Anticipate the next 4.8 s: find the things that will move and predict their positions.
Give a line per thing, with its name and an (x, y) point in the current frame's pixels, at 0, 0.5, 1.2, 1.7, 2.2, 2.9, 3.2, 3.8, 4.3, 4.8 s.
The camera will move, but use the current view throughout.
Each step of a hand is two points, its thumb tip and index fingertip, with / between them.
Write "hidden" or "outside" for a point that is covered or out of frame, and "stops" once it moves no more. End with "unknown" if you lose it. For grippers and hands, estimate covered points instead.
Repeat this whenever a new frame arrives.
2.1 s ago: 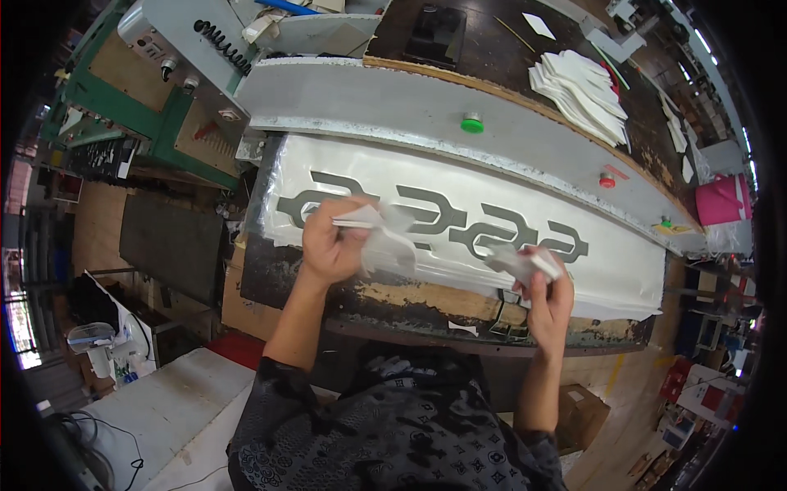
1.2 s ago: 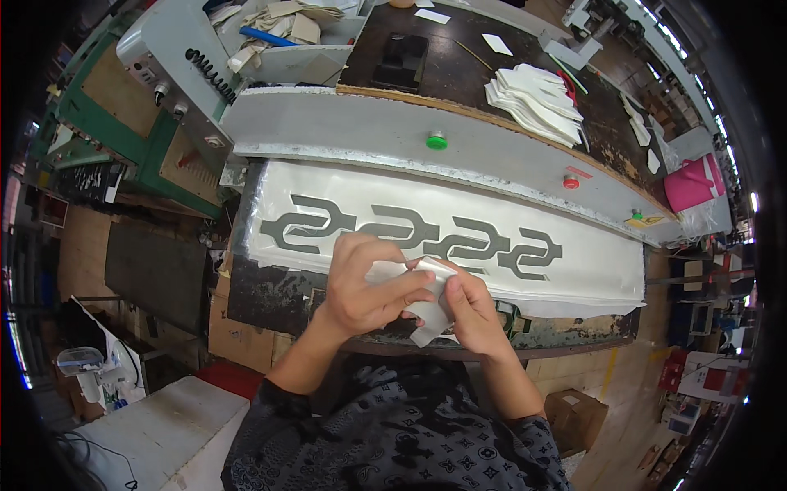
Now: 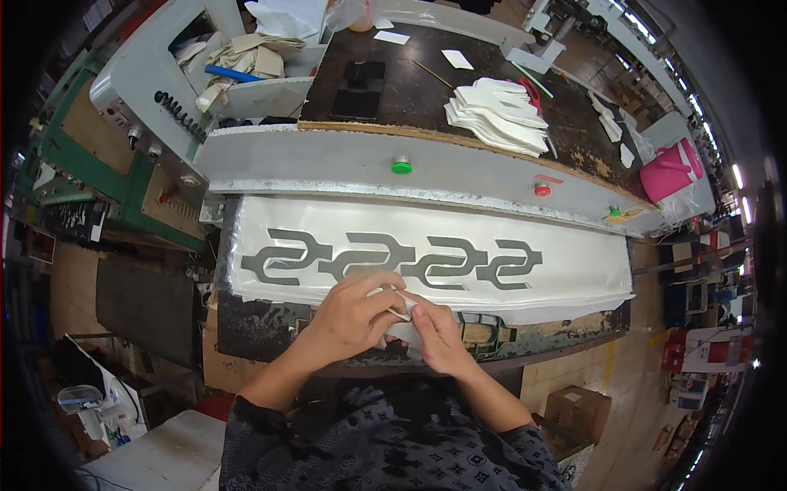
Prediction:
small bunch of white fork-shaped cutouts: (403, 319) (463, 320) (543, 84) (505, 88) (504, 90) (495, 86) (531, 61) (507, 101) (558, 63) (498, 99)
thick stack of white fork-shaped cutouts: (498, 115) (498, 115) (498, 115) (487, 117) (483, 116) (487, 118) (504, 93) (494, 120) (499, 122) (492, 118)
left hand: (400, 318)/(401, 308) (447, 305)/(462, 286) (507, 70)/(494, 54) (458, 131)/(462, 72) (454, 134)/(479, 79) (458, 117)/(470, 71) (480, 92)/(508, 45) (452, 123)/(456, 101) (508, 62)/(498, 53) (454, 131)/(443, 106)
right hand: (414, 303)/(389, 294) (432, 318)/(449, 254) (549, 69)/(542, 64) (500, 146)/(499, 113) (491, 152)/(497, 124) (493, 105)/(492, 95) (506, 109)/(518, 85) (496, 150)/(496, 135) (554, 93)/(550, 67) (494, 154)/(496, 122)

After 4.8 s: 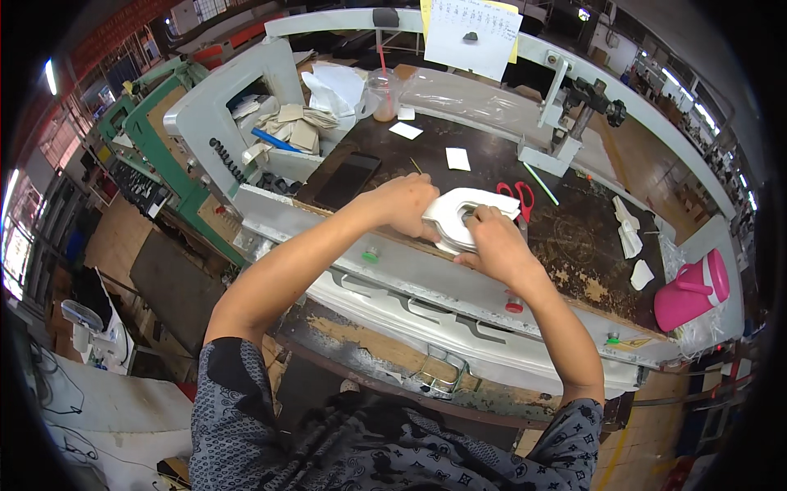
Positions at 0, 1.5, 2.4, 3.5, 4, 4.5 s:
small bunch of white fork-shaped cutouts: (460, 206) (463, 201) (444, 218) (444, 218) hidden hidden
green metal cutting die: (443, 371) (443, 371) (443, 371) (470, 369) (533, 369) (548, 370)
left hand: (428, 231)/(427, 205) (416, 233)/(438, 190) (413, 306)/(409, 254) (374, 406)/(362, 410) (363, 401)/(357, 410) (529, 403)/(526, 376)
right hand: (461, 259)/(472, 227) (458, 259)/(472, 226) (468, 302)/(487, 272) (464, 396)/(480, 361) (525, 362)/(547, 347) (545, 386)/(551, 363)

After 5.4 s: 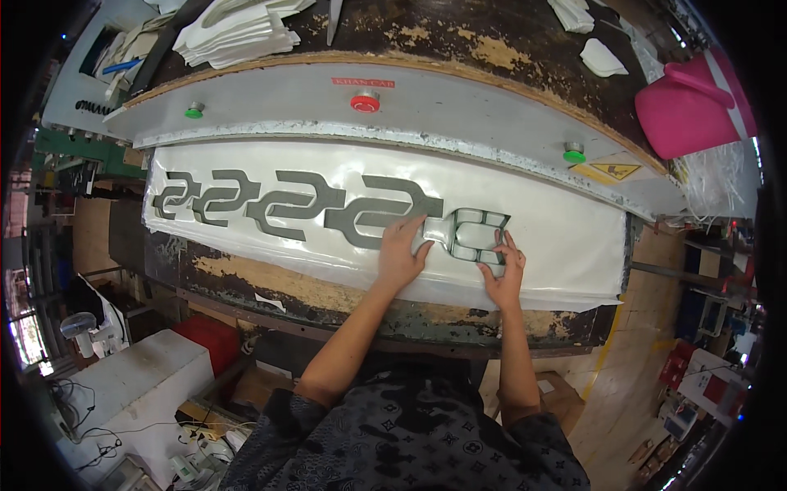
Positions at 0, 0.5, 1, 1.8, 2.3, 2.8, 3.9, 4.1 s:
green metal cutting die: (467, 236) (468, 235) (469, 231) (471, 234) (498, 201) stops
worn dark sliding press table: (357, 304) (357, 304) (357, 304) (357, 304) (372, 277) (375, 252) (401, 255) (398, 280)
left hand: (429, 243)/(423, 215) (429, 248)/(417, 214) (423, 254)/(419, 223) (427, 250)/(421, 221) (422, 300)/(418, 280) (424, 295)/(417, 273) (423, 302)/(415, 284) (442, 287)/(436, 275)
right hand: (480, 262)/(494, 250) (480, 271)/(491, 258) (480, 281)/(491, 263) (479, 275)/(490, 259) (504, 236)/(527, 210) (546, 170)/(546, 179) (467, 307)/(482, 293) (508, 280)/(512, 278)

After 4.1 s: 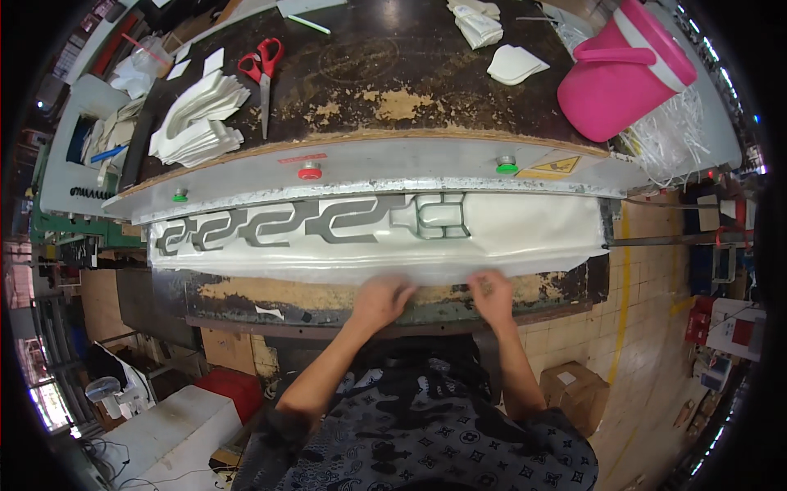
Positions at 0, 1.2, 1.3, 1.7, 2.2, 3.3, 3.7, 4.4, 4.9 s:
green metal cutting die: (434, 217) (460, 239) (458, 236) (451, 232) (452, 236) (454, 235) (459, 217) stops
worn dark sliding press table: (375, 298) (384, 335) (384, 335) (384, 335) (384, 335) (384, 335) (375, 322) (381, 286) (384, 272)
left hand: (411, 297)/(404, 288) (444, 238)/(432, 243) (443, 246)/(426, 242) (426, 262)/(418, 241) (427, 268)/(415, 241) (428, 266)/(418, 240) (428, 343)/(419, 329) (435, 339)/(424, 322) (433, 332)/(422, 316)
right hand: (469, 280)/(474, 277) (485, 253)/(485, 238) (486, 247)/(490, 230) (456, 259)/(477, 237) (460, 263)/(481, 243) (461, 262)/(484, 239) (472, 257)/(488, 244) (478, 303)/(488, 297) (469, 328)/(479, 314)

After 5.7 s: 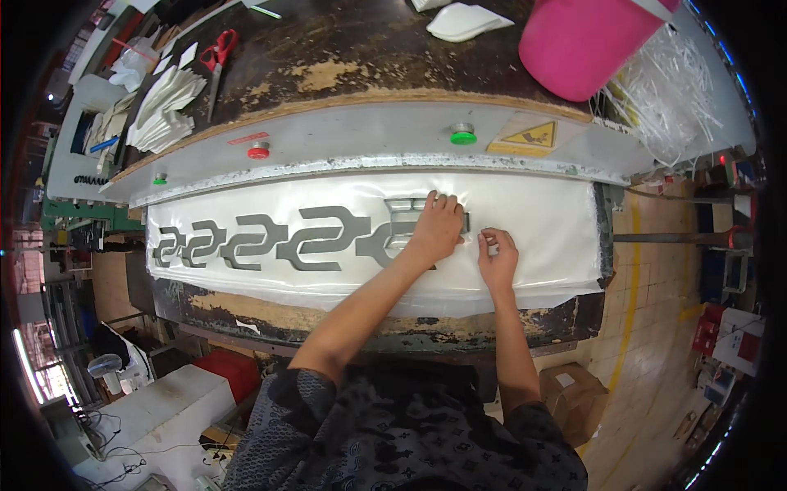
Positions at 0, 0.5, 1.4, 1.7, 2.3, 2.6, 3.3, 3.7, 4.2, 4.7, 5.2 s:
green metal cutting die: (418, 214) (388, 229) (354, 326) (322, 330) (288, 343) (317, 323) (345, 321) (354, 324) (346, 318) (319, 303) (252, 313)
small bunch of white fork-shaped cutouts: hidden hidden (369, 323) (344, 333) (315, 360) (305, 353) (338, 336) (346, 335) (342, 327) (382, 341) (425, 302)
left hand: (463, 233)/(460, 212) (413, 240)/(396, 202) (353, 339)/(363, 322) (327, 354)/(325, 337) (270, 348)/(293, 336) (307, 340)/(308, 320) (325, 333)/(338, 342) (332, 326)/(350, 338) (324, 316)/(349, 333) (280, 295)/(295, 331) (221, 314)/(246, 326)
right hand: (479, 238)/(484, 235) (476, 244)/(481, 243) (352, 334)/(365, 308) (339, 339)/(352, 339) (326, 349)/(337, 367) (310, 339)/(320, 354) (361, 306)/(356, 325) (366, 309)/(364, 323) (355, 303)/(355, 315) (421, 328)/(417, 339) (434, 292)/(428, 298)

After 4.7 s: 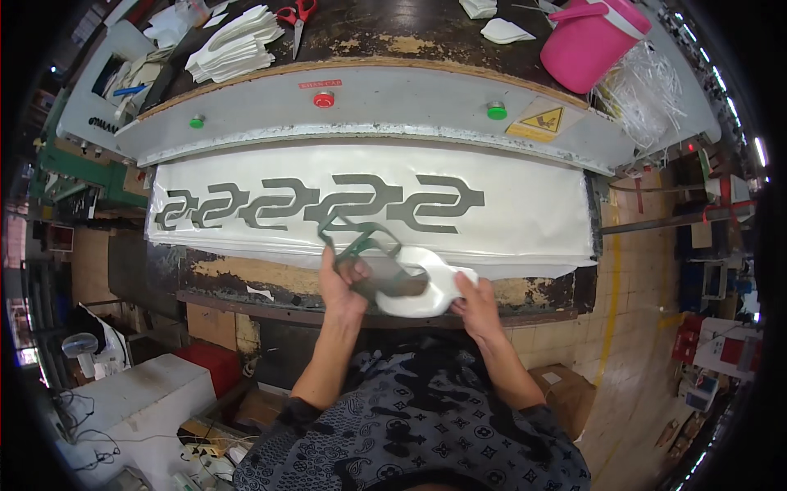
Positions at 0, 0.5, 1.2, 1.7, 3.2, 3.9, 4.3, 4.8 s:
green metal cutting die: (359, 252) (284, 262) (457, 216) (515, 211) (507, 220) (514, 209) (514, 209) hidden
small bunch of white fork-shaped cutouts: (428, 282) (462, 251) (349, 197) (349, 197) (349, 197) (349, 197) (349, 197) hidden
worn dark sliding press table: (363, 291) (363, 291) (363, 291) (363, 291) (363, 291) (363, 291) (377, 268) (383, 233)
left hand: (319, 242)/(333, 278) (249, 259)/(273, 276) (468, 249)/(459, 243) (497, 234)/(492, 212) (474, 239)/(466, 209) (473, 223)/(460, 195) (500, 172)/(484, 185) (489, 270)/(480, 262)
right hand: (463, 271)/(456, 285) (470, 243)/(461, 252) (544, 223)/(535, 218) (527, 240)/(533, 206) (529, 254)/(522, 239) (528, 255)/(539, 232) (502, 313)/(506, 295) (515, 285)/(519, 266)

